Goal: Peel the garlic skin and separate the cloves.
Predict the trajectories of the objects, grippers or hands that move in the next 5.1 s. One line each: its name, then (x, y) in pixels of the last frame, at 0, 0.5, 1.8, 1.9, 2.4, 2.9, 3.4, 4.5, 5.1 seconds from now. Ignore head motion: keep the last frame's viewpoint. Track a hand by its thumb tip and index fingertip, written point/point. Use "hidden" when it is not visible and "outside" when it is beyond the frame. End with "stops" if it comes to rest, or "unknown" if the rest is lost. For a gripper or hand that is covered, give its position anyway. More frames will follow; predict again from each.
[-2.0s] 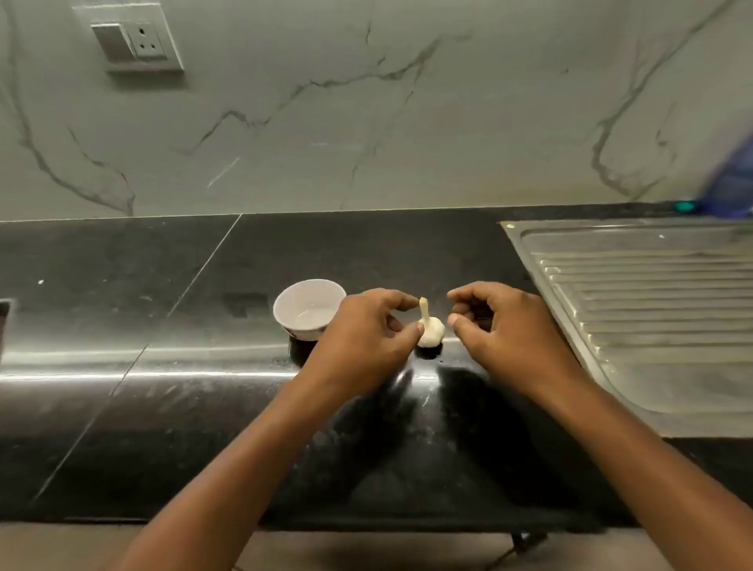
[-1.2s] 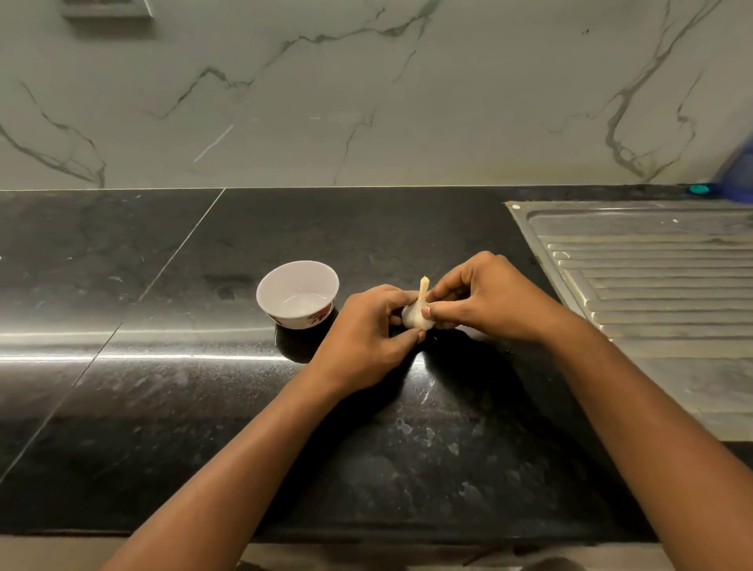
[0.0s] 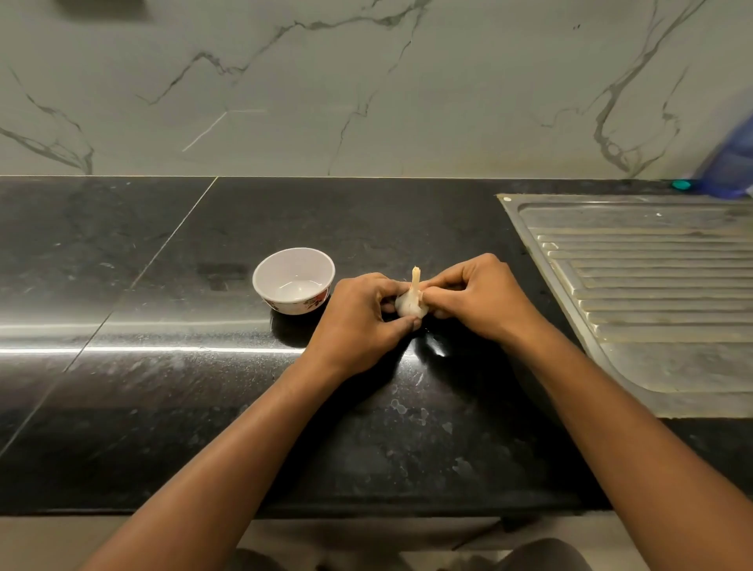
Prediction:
garlic bulb: (411, 303) (410, 305) (396, 307) (392, 303) (392, 305) (392, 306) (387, 298) (388, 297) (386, 291)
left hand: (420, 318)/(422, 286) (421, 320)/(422, 287) (404, 328)/(395, 293) (400, 325)/(392, 290) (400, 327)/(393, 295) (400, 327)/(396, 295) (395, 320)/(390, 288) (396, 319)/(391, 286) (386, 312)/(387, 274)
right hand: (425, 296)/(416, 293) (431, 298)/(413, 296) (418, 321)/(422, 304) (425, 324)/(432, 305) (419, 285)/(418, 287) (411, 299)/(406, 297) (429, 304)/(432, 293) (420, 307)/(414, 308) (410, 278)/(407, 274)

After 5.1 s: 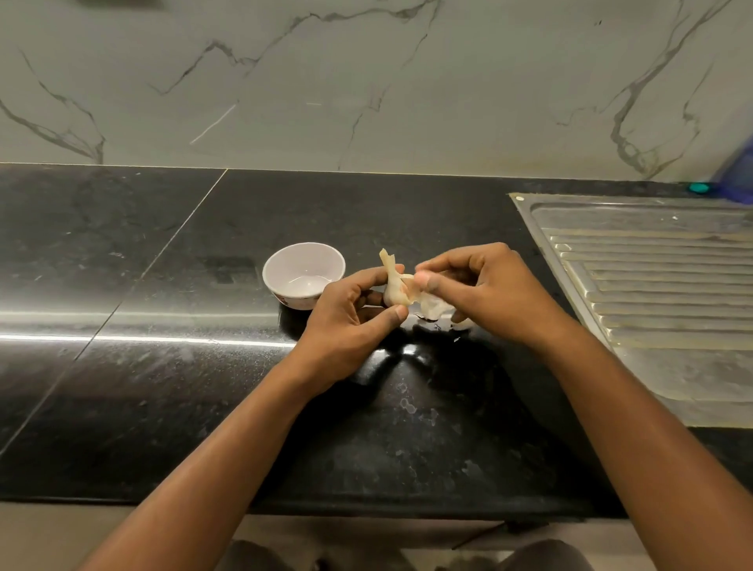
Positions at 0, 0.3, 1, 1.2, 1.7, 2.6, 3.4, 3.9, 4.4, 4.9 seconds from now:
left hand: (396, 310)/(398, 271) (398, 304)/(406, 279) (402, 313)/(410, 288) (400, 309)/(408, 284) (393, 301)/(402, 281) (398, 303)/(406, 281) stops
right hand: (422, 276)/(419, 272) (408, 296)/(404, 283) (424, 293)/(413, 291) (423, 294)/(420, 286) (447, 322)/(453, 307) (411, 293)/(409, 293) (400, 305)/(421, 316) (406, 302)/(417, 317) (420, 302)/(418, 285) (424, 302)/(412, 296)

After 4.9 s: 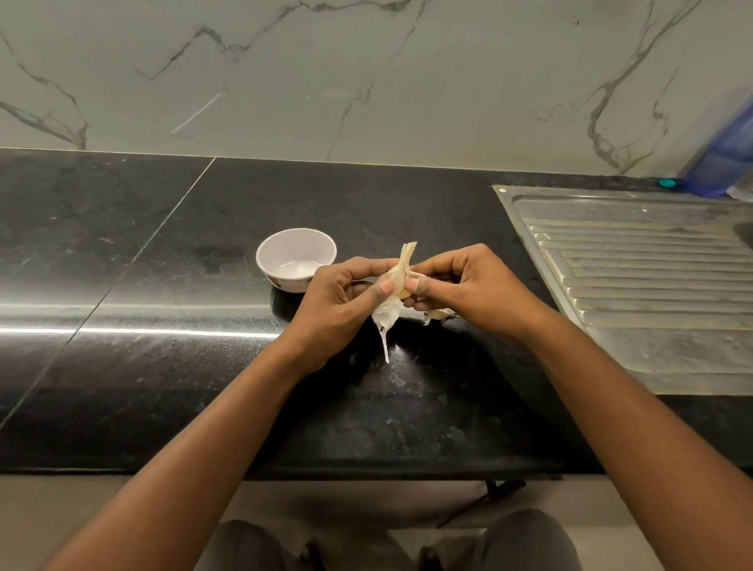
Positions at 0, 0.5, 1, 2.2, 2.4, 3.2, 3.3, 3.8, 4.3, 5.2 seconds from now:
garlic bulb: (398, 280) (394, 282) (388, 284) (389, 277) (389, 280) (390, 278) (391, 276) (387, 273) (396, 276) (381, 265)
left hand: (389, 283)/(398, 267) (399, 295)/(398, 271) (393, 295)/(393, 273) (401, 295)/(393, 267) (400, 299)/(395, 273) (400, 296)/(393, 272) (401, 294)/(393, 270) (394, 286)/(392, 267) (395, 291)/(398, 269) (384, 272)/(387, 255)
right hand: (412, 283)/(401, 278) (411, 278)/(401, 276) (399, 279)/(416, 299) (400, 280)/(396, 275) (398, 287)/(397, 283) (399, 282)/(394, 273) (403, 283)/(402, 263) (413, 282)/(405, 269) (403, 284)/(394, 279) (419, 281)/(416, 271)

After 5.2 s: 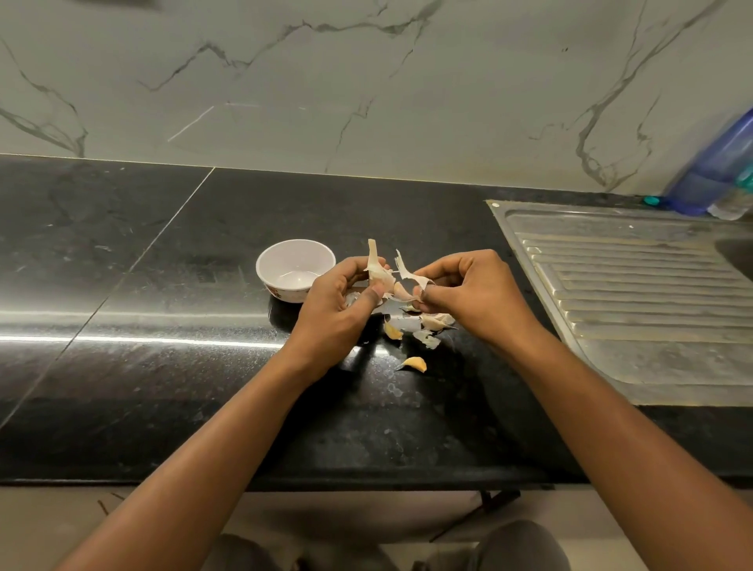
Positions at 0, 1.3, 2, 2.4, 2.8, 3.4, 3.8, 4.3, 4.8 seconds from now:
right hand: (417, 292)/(414, 282) (386, 284)/(388, 284) (397, 284)/(397, 283) (397, 282)/(397, 282) (426, 283)/(419, 283) (391, 295)/(397, 281) (414, 297)/(405, 283) (390, 279)/(389, 276) (418, 274)/(416, 261)

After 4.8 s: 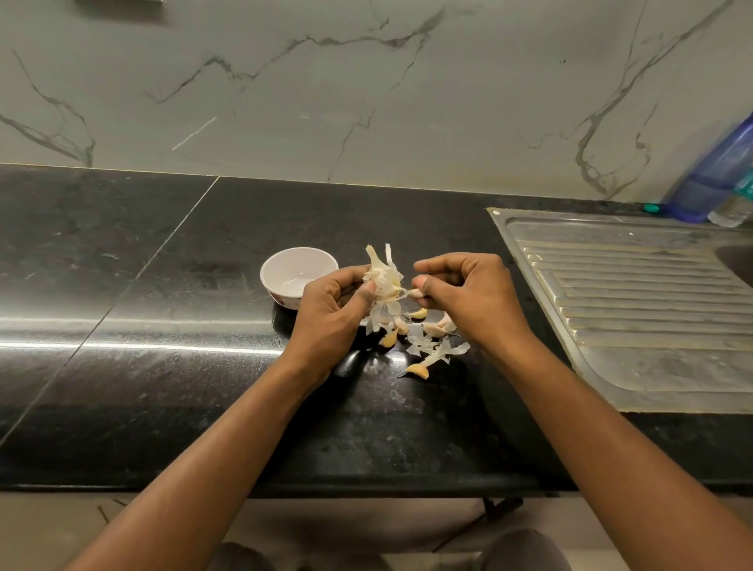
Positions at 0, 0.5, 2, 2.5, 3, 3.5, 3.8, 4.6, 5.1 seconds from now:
garlic bulb: (384, 280) (386, 286) (389, 289) (391, 292) (386, 284) (388, 287) (390, 290) (396, 293) (398, 292)
left hand: (371, 287)/(383, 275) (377, 288)/(389, 276) (387, 299)/(393, 274) (388, 307)/(394, 276) (387, 298)/(387, 272) (389, 307)/(392, 277) stops
right hand: (420, 281)/(417, 269) (407, 282)/(403, 283) (405, 283)/(403, 286) (403, 302)/(397, 293) (425, 290)/(416, 289) (413, 295)/(408, 290) (415, 286)/(403, 286) (393, 287)/(396, 307) (414, 299)/(400, 301)

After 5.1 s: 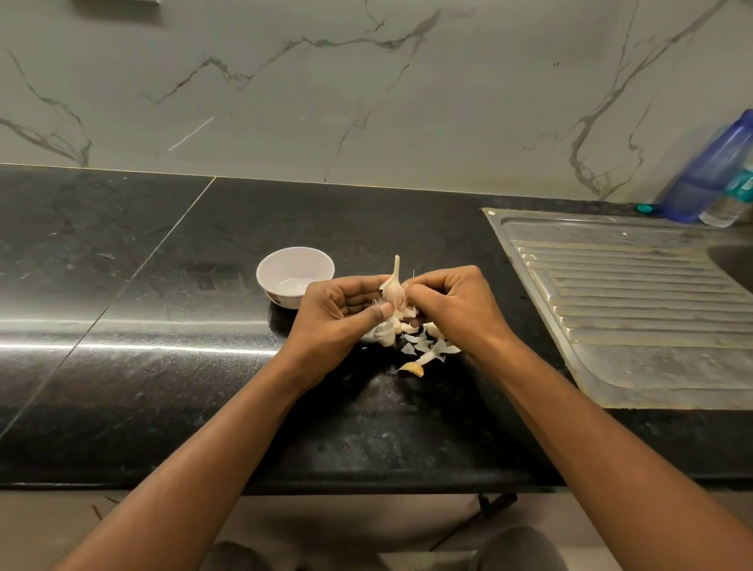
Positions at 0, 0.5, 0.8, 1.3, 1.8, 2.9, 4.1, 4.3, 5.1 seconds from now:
left hand: (387, 309)/(390, 281) (387, 306)/(390, 278) (390, 306)/(385, 279) (392, 312)/(388, 292) (388, 312)/(386, 296) (393, 315)/(393, 296) (396, 315)/(391, 305) (396, 312)/(387, 302) (396, 311)/(394, 296)
right hand: (409, 297)/(395, 299) (405, 293)/(403, 289) (409, 312)/(417, 306) (390, 296)/(391, 295) (391, 294)/(390, 311) (396, 297)/(392, 300) (401, 301)/(396, 298) (410, 294)/(402, 292) (391, 304)/(403, 315)

